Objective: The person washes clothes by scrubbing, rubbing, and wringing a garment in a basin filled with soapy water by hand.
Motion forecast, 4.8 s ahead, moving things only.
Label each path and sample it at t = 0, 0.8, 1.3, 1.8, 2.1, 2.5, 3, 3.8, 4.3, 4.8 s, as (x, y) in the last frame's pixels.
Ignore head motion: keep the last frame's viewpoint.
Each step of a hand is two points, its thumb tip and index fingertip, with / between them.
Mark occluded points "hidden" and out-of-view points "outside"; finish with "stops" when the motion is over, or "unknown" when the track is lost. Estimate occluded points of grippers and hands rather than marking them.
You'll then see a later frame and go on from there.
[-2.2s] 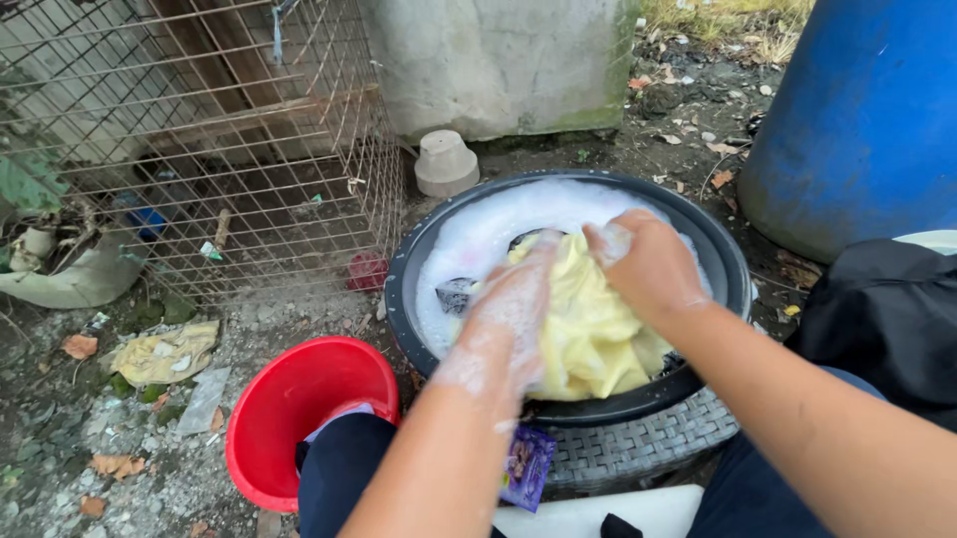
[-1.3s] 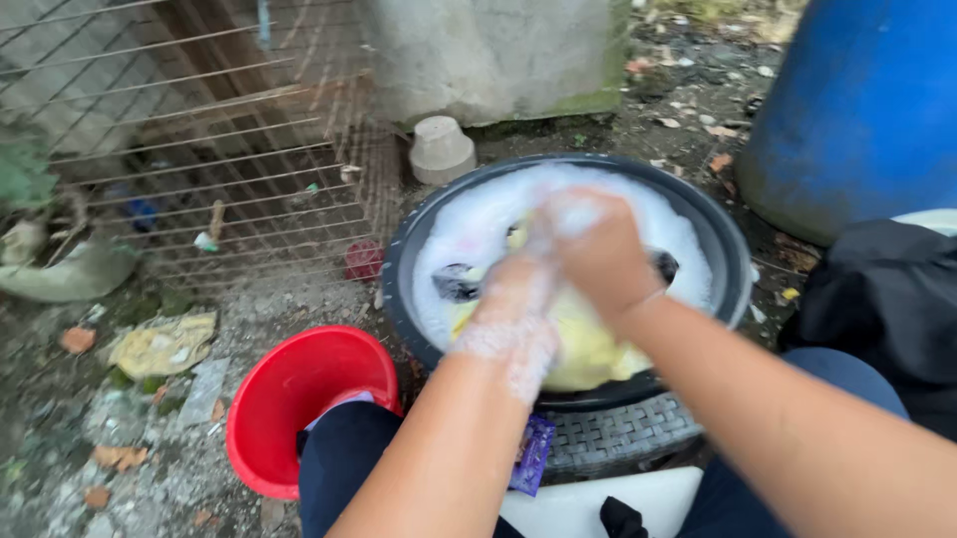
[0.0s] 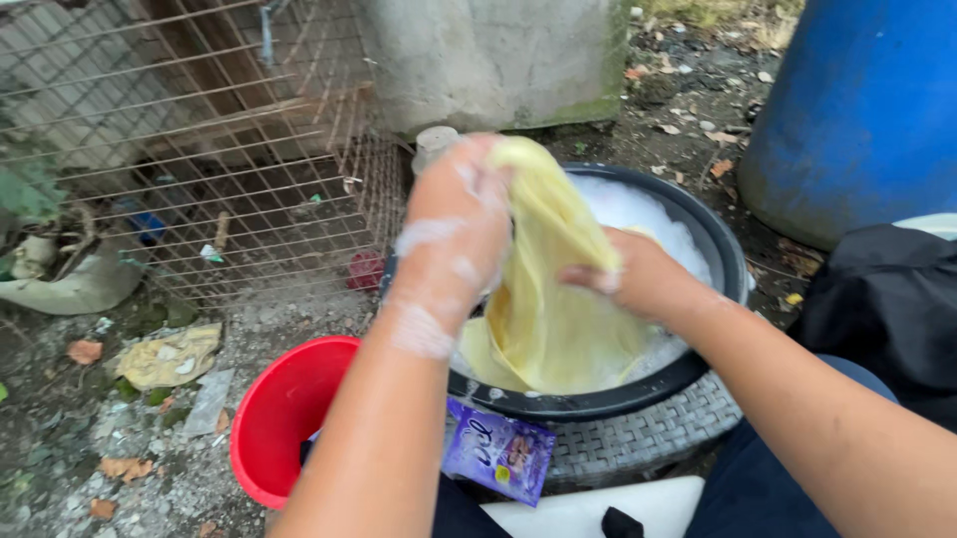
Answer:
yellow garment with black trim: (553, 284) (567, 326) (569, 300) (551, 303) (550, 306) (542, 304) (544, 305) (551, 304) (550, 315) (569, 311)
left hand: (502, 173)/(513, 161) (564, 228)/(587, 228) (488, 243)/(453, 208) (512, 300)/(455, 290) (497, 308)/(471, 292) (488, 304)/(470, 288) (501, 293)/(494, 284) (509, 311)/(494, 288) (511, 284)/(499, 275) (551, 272)/(558, 263)
right hand: (562, 280)/(561, 244) (533, 217)/(544, 223) (663, 178)/(685, 173) (582, 252)/(596, 193) (534, 331)/(522, 265) (536, 328)/(533, 279) (540, 324)/(535, 279) (546, 327)/(546, 296) (553, 301)/(557, 293) (582, 252)/(574, 245)

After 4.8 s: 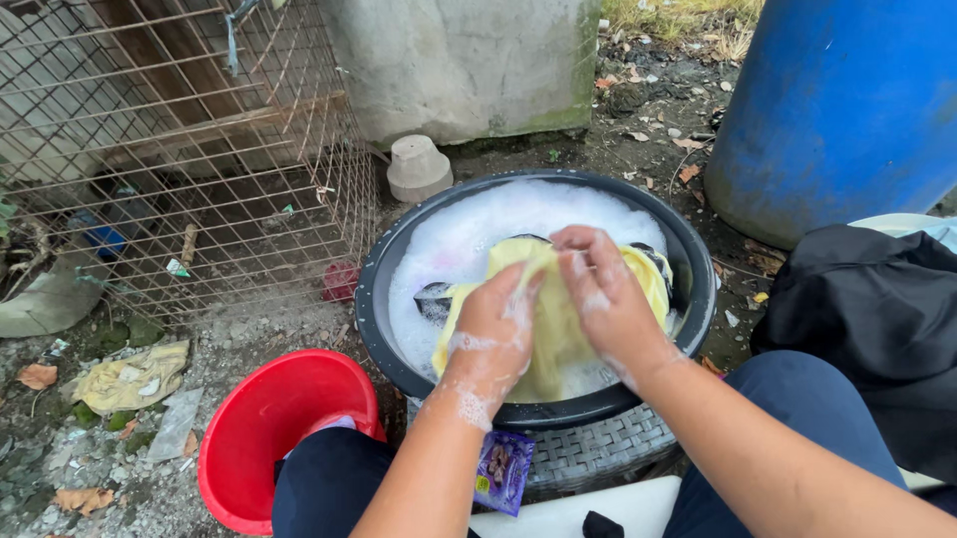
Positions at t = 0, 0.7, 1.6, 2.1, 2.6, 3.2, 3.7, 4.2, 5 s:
yellow garment with black trim: (553, 321) (532, 299) (534, 301) (526, 304) (567, 357) (549, 293) (551, 308) (503, 233) (509, 209)
left hand: (534, 283)/(542, 273) (437, 255)/(470, 252) (403, 192)/(433, 220) (481, 201)/(504, 203) (524, 242)/(551, 247) (473, 218)/(461, 217) (494, 284)/(503, 278) (382, 109)/(399, 90) (334, 164)/(372, 142)
right hand: (565, 262)/(557, 256) (553, 231)/(533, 222) (583, 211)/(625, 229) (543, 266)/(537, 249) (498, 225)/(507, 223) (622, 185)/(637, 197) (576, 274)/(581, 226) (658, 159)/(647, 177) (629, 25)/(588, 50)

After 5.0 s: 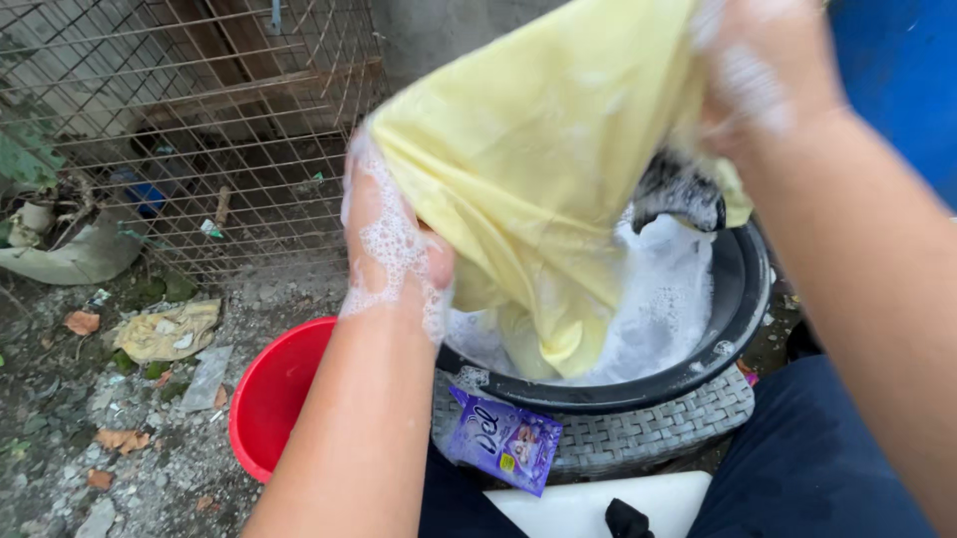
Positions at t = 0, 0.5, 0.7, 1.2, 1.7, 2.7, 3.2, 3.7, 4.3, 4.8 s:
yellow garment with black trim: (546, 179) (595, 311) (635, 268) (585, 280) (571, 243) (585, 312) (571, 278) (586, 319) (574, 256) (588, 288)
left hand: (369, 124)/(408, 103) (533, 229)/(582, 230) (523, 215)/(570, 215) (520, 233)/(451, 228) (532, 107)/(547, 105) (560, 212)/(598, 220) (525, 175)/(506, 166) (549, 223)/(575, 226) (468, 145)/(491, 161) (565, 265)/(517, 229)
right hand: outside/(643, 9) (553, 179)/(557, 203) (530, 237)/(526, 234) (677, 138)/(682, 140) (584, 201)/(571, 182) (553, 201)/(552, 209) (558, 221)/(542, 228) (524, 198)/(524, 219) (658, 130)/(645, 147) (636, 181)/(622, 156)

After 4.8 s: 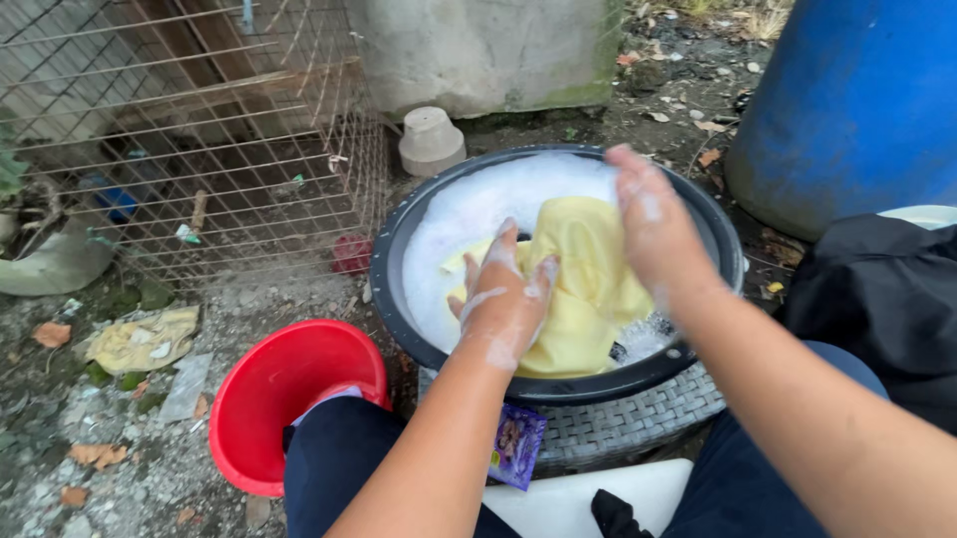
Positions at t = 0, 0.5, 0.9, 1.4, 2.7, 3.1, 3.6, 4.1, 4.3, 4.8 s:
yellow garment with black trim: (576, 287) (516, 241) (567, 255) (581, 262) (581, 320) (562, 301) (613, 247) (640, 277) (571, 273) (541, 280)
left hand: (553, 264)/(504, 229) (439, 132)/(459, 118) (506, 212)/(543, 209) (504, 231)/(544, 240) (557, 214)/(583, 217) (522, 206)/(557, 218) (496, 189)/(545, 185) (497, 201)/(536, 217) (499, 185)/(503, 188) (509, 139)/(510, 175)
right hand: (620, 180)/(607, 156) (600, 252)/(579, 239) (483, 259)/(479, 285) (483, 278)/(489, 288) (545, 193)/(553, 167) (555, 239)/(564, 231) (521, 200)/(508, 206) (520, 238)/(518, 232) (630, 147)/(642, 188) (539, 285)/(547, 213)

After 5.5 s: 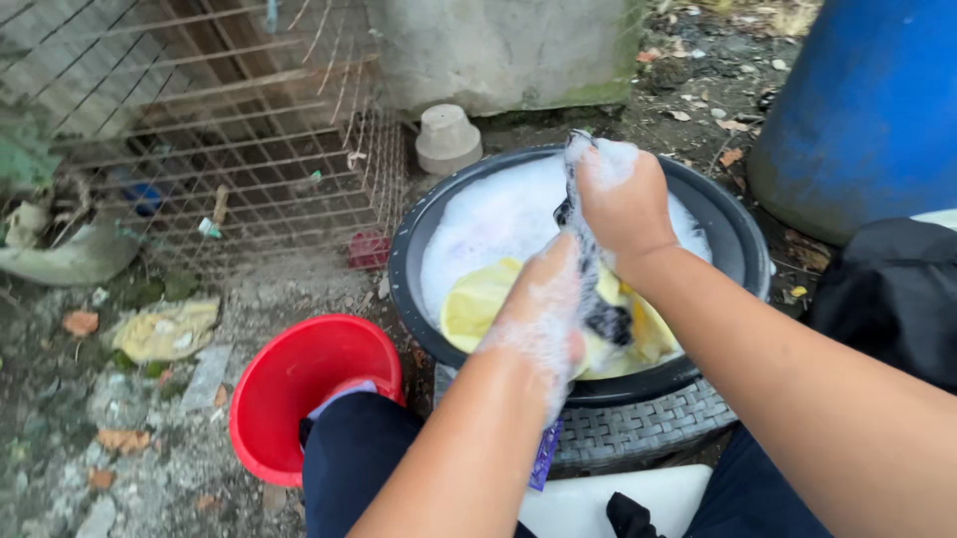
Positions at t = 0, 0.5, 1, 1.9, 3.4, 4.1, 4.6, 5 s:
yellow garment with black trim: (595, 311) (554, 281) (560, 243) (604, 326) (577, 354) (552, 249) (586, 259) (558, 286)
left hand: (577, 213)/(608, 210) (434, 155)/(471, 152) (536, 123)/(416, 82) (573, 188)/(611, 202) (553, 199)/(577, 201) (484, 123)/(525, 114) (468, 206)/(410, 189) (512, 229)/(517, 220)
right hand: (573, 152)/(568, 182) (577, 207)/(588, 185) (612, 111)/(607, 123) (561, 136)/(563, 156) (527, 216)/(530, 222) (549, 270)/(531, 267) (679, 67)/(701, 61) (643, 228)/(636, 196)

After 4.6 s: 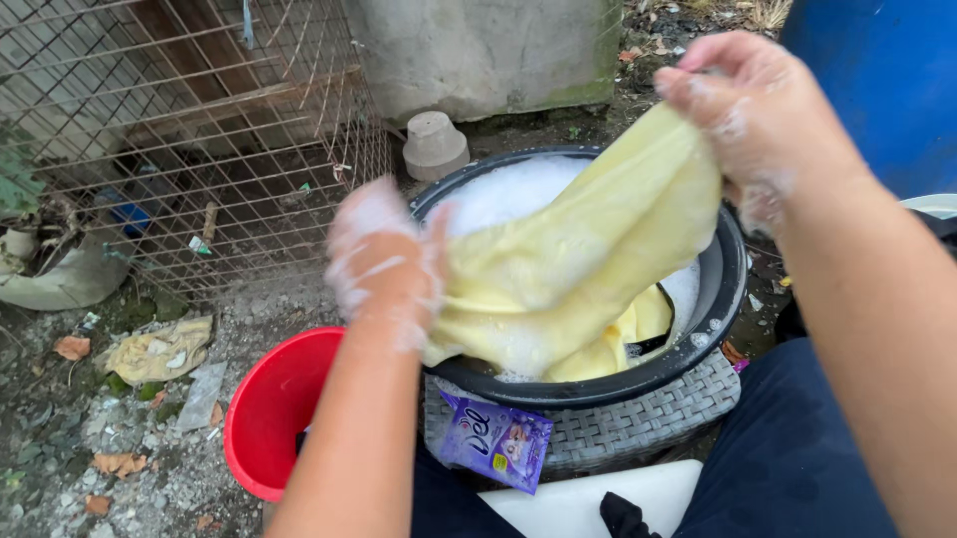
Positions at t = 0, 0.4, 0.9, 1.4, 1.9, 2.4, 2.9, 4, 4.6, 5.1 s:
yellow garment with black trim: (576, 262) (550, 289) (619, 286) (571, 317) (578, 353) (569, 285) (588, 342) (557, 285) (593, 306) (577, 305)
left hand: (459, 210)/(402, 194) (503, 233)/(509, 223) (529, 206)/(559, 197) (545, 228)/(565, 217) (559, 273)/(581, 258) (480, 202)/(489, 175) (545, 204)/(576, 214) (450, 176)/(519, 196) (545, 230)/(558, 240) (569, 231)/(560, 257)
right hand: (663, 70)/(685, 64) (633, 230)/(626, 198) (479, 244)/(486, 256) (549, 191)/(552, 188) (491, 337)/(457, 270) (613, 212)/(605, 205) (538, 210)/(541, 223) (631, 159)/(604, 180) (517, 252)/(514, 275) (599, 214)/(588, 220)

